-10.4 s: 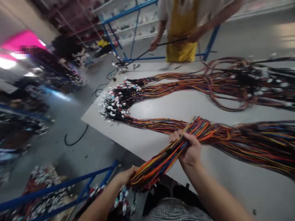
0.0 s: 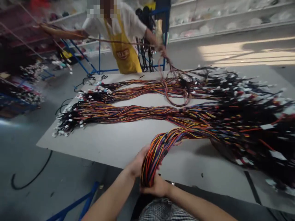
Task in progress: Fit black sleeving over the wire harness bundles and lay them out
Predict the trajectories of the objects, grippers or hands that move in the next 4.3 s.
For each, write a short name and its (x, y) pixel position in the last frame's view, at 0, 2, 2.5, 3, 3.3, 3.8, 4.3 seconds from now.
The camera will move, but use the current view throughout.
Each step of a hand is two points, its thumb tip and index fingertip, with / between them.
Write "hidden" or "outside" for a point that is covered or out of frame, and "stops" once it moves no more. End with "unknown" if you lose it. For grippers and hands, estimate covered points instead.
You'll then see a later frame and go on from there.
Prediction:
multicolored wire harness bundle: (159, 146) (140, 130) (162, 123) (163, 129) stops
short red tie wire: (187, 131) (187, 131) (193, 123) (203, 129) (197, 130) (197, 133) (190, 131)
left hand: (152, 149)/(160, 158) (116, 138)/(116, 135) (174, 130)/(174, 128) (184, 141)/(181, 147) (184, 147)/(181, 152) (188, 146)/(184, 154) unknown
right hand: (138, 195)/(138, 182) (160, 146)/(162, 150) (259, 136)/(257, 147) (199, 138)/(199, 148) (176, 137)/(179, 145) (184, 138)/(185, 149) (182, 142)/(183, 152)

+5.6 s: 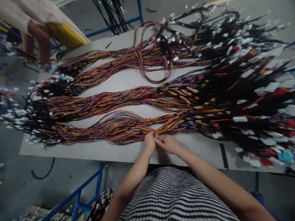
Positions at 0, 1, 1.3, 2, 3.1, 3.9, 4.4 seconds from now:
multicolored wire harness bundle: (133, 99) (133, 99) (133, 99) (128, 110) (126, 112) (129, 110) (130, 110)
short red tie wire: (155, 133) (154, 126) (155, 134) (154, 133) (152, 128) stops
left hand: (157, 134)/(157, 136) (156, 123)/(156, 124) (156, 131)/(156, 137) (155, 129)/(156, 133) unknown
right hand: (157, 138)/(160, 142) (157, 134)/(163, 139) (154, 115)/(155, 111) (143, 112)/(145, 110) (143, 105)/(145, 108) (150, 104)/(150, 106) (153, 103)/(153, 107)

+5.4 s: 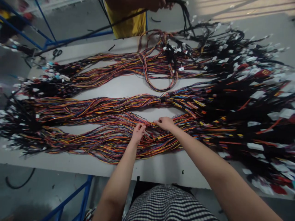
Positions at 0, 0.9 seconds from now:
short red tie wire: (149, 125) (149, 109)
left hand: (149, 126)/(145, 128) (158, 108)/(157, 113)
right hand: (153, 121)/(159, 124) (168, 103)/(167, 100)

